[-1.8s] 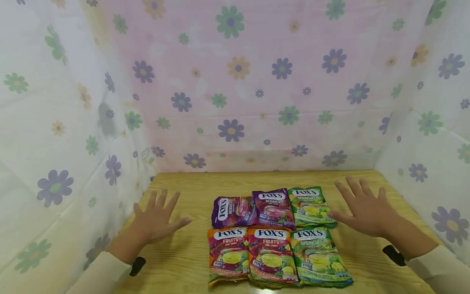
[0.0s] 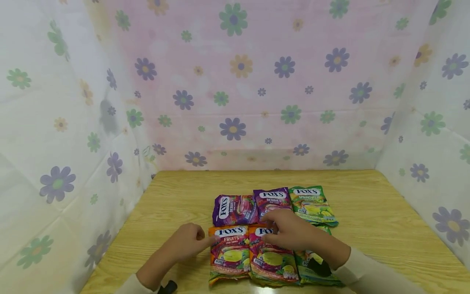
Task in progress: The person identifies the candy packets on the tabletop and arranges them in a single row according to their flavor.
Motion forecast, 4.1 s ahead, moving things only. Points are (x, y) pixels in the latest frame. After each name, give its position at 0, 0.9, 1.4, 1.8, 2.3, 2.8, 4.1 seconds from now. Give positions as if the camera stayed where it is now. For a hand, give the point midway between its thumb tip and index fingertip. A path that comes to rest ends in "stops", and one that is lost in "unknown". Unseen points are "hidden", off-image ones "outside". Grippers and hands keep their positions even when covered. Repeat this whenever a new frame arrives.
orange Fox's Fruits candy packet: (231, 254) (230, 252) (228, 249) (224, 243) (225, 237) (224, 225) (199, 179)
left hand: (207, 241) (212, 241) (210, 236) (204, 231) (206, 224) (204, 215) (176, 175)
right hand: (255, 229) (243, 239) (242, 236) (240, 232) (240, 235) (238, 222) (213, 183)

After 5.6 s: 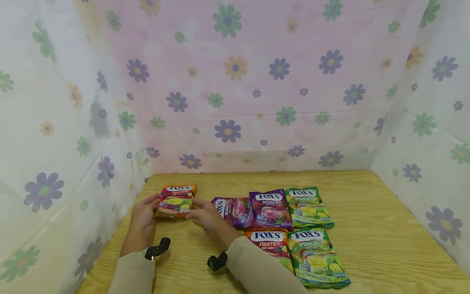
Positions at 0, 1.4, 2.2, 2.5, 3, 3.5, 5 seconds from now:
left hand: (154, 197) (148, 201) (150, 200) (149, 200) (149, 194) (164, 191) (237, 232)
right hand: (183, 206) (180, 203) (180, 204) (180, 204) (183, 197) (197, 195) (285, 227)

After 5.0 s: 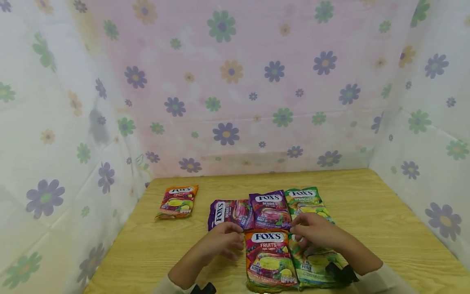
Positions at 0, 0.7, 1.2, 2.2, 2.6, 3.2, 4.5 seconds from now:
left hand: (238, 234) (242, 242) (241, 244) (241, 244) (239, 242) (241, 245) (239, 240)
right hand: (285, 228) (282, 235) (279, 236) (278, 238) (277, 237) (277, 240) (278, 233)

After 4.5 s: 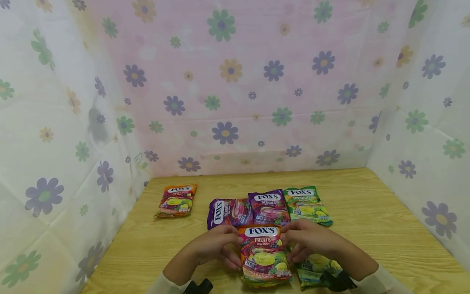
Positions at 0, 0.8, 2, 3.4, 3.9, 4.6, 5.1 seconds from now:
orange Fox's Fruits candy packet: (264, 254) (261, 245) (244, 226) (226, 213) (221, 208) (215, 204) (213, 203)
left hand: (238, 238) (234, 229) (217, 212) (200, 199) (195, 196) (190, 194) (189, 193)
right hand: (277, 232) (274, 225) (257, 209) (239, 198) (233, 195) (227, 192) (224, 192)

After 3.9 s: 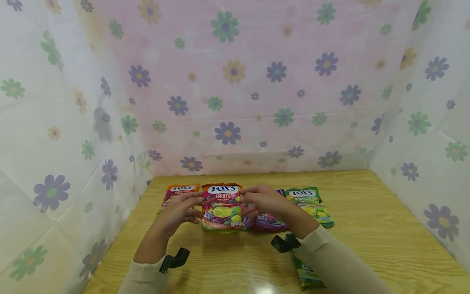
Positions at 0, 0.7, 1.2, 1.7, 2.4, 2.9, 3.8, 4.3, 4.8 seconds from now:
orange Fox's Fruits candy packet: (222, 207) (217, 203) (215, 202) (213, 199) (209, 195) (209, 195) (206, 198) (204, 199) (201, 200)
left hand: (197, 195) (192, 193) (191, 192) (188, 189) (184, 188) (183, 189) stops
right hand: (235, 195) (229, 192) (226, 191) (223, 188) (220, 186) (218, 186) (212, 191) (210, 194) (205, 195)

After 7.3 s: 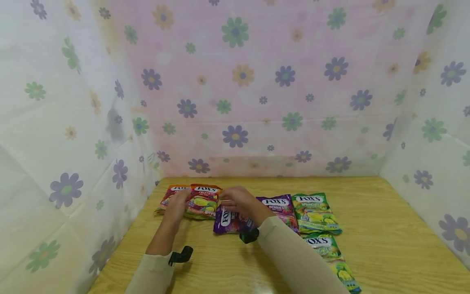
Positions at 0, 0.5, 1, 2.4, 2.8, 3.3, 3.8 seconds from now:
left hand: (186, 187) (196, 197) (207, 208) (232, 233) (231, 233) (228, 234) (226, 235)
right hand: (215, 195) (224, 191) (228, 191) (232, 203) stops

